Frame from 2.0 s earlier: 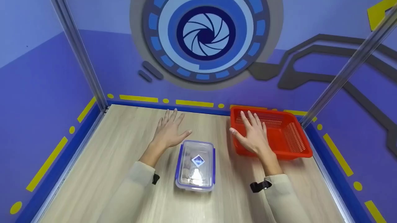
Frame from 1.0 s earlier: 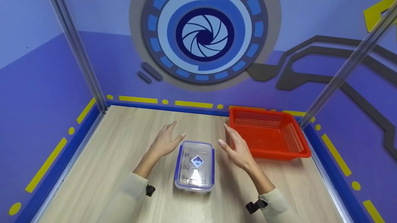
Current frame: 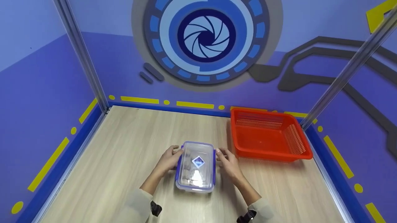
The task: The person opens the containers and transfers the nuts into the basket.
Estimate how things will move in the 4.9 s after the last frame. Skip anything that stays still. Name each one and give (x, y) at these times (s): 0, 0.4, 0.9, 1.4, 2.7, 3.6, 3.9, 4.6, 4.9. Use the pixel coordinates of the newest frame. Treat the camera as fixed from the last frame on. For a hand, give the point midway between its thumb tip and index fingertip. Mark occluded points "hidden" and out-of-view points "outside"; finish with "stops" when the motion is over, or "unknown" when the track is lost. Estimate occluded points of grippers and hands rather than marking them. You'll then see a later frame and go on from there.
right hand: (219, 152) (216, 157) (217, 155) (217, 156) (219, 164) (216, 158) stops

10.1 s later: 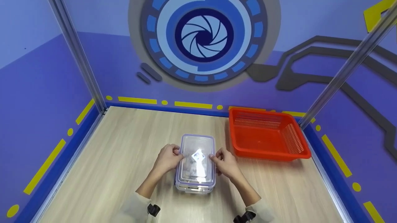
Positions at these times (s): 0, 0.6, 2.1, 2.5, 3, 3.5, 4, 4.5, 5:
clear plastic lid with blue rim: (197, 159) (195, 151) (181, 135) (177, 140) (165, 147) (153, 152) (146, 154) (143, 158) (142, 163)
left hand: (183, 154) (181, 146) (163, 132) (159, 138) (149, 143) (139, 146) (133, 149) (130, 153) (129, 157)
right hand: (215, 159) (212, 152) (207, 137) (199, 140) (186, 147) (174, 153) (168, 157) (163, 159) (163, 165)

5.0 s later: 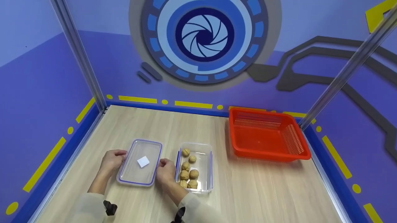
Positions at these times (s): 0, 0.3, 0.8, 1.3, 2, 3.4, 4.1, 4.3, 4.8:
left hand: (129, 156) (129, 158) (129, 158) (142, 147) (170, 143) (183, 155) stops
right hand: (162, 164) (160, 169) (157, 165) (158, 159) (184, 155) (194, 171) (195, 175) stops

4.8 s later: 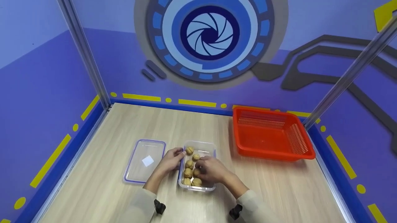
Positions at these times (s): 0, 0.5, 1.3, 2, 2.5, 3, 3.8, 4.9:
walnut: (197, 172) (197, 170) (219, 145) (243, 132) (246, 133) (243, 136) (244, 137) hidden
right hand: (199, 173) (198, 171) (220, 148) (244, 135) (247, 136) (245, 138) (245, 139) (243, 134)

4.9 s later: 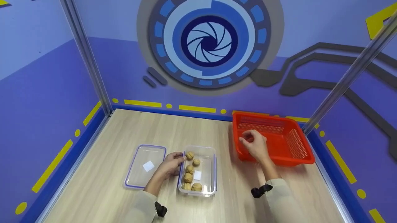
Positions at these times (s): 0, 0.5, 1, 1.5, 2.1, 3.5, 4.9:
walnut: (196, 162) (196, 162) (196, 162) (196, 162) (196, 163) (197, 163) (229, 140)
right hand: (243, 139) (217, 145) (200, 155) (198, 158) (197, 160) (198, 163) (230, 142)

